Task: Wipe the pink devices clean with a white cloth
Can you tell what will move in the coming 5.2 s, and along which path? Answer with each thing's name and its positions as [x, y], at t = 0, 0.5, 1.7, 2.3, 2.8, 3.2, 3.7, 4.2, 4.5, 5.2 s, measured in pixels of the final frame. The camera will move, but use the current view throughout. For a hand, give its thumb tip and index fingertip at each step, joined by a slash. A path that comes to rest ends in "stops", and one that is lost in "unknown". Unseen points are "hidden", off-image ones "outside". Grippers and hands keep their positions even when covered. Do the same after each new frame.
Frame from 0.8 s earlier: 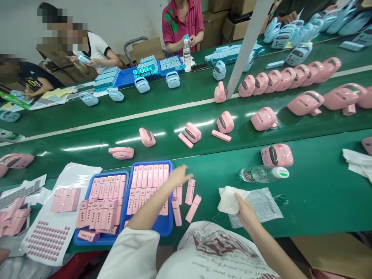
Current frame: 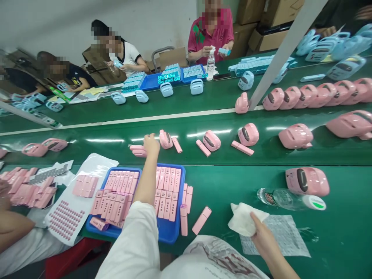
white cloth: [245, 219] [241, 212] outside [307, 269] [291, 252] [270, 263] [289, 260] [253, 251] [275, 223] [250, 217]
pink speaker with handle: [138, 151] [146, 159] outside [248, 257] [252, 269] [247, 277] [229, 230] [230, 221] [243, 240] [240, 244]
left hand: [155, 142]/[154, 136] [138, 158]/[143, 154] outside/[234, 268] [250, 277]/[225, 220] [240, 273]/[256, 278] [242, 272]/outside [229, 245]/[214, 204] [213, 214]/[234, 214] [223, 227]/[232, 214] [247, 267]/[223, 214]
right hand: [248, 212]/[246, 209] [245, 206]/[241, 201] outside/[251, 250] outside/[260, 234] [338, 248]/[297, 245] outside/[239, 268] [286, 275]/[250, 214] [238, 266]/[228, 217] [277, 229]/[238, 199] [255, 215]/[239, 213]

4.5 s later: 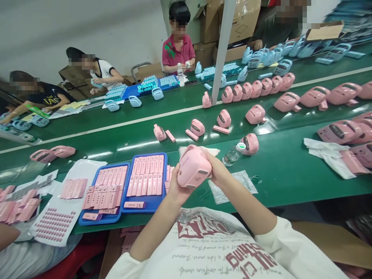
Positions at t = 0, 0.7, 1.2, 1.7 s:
white cloth: [207, 152] [200, 158] [199, 164] [199, 171]
left hand: [181, 163]/[191, 161] [199, 186]/[184, 161] [191, 174]/[176, 158] [181, 165]/[191, 166]
right hand: [202, 149]/[192, 149] [200, 154]/[195, 160] unknown

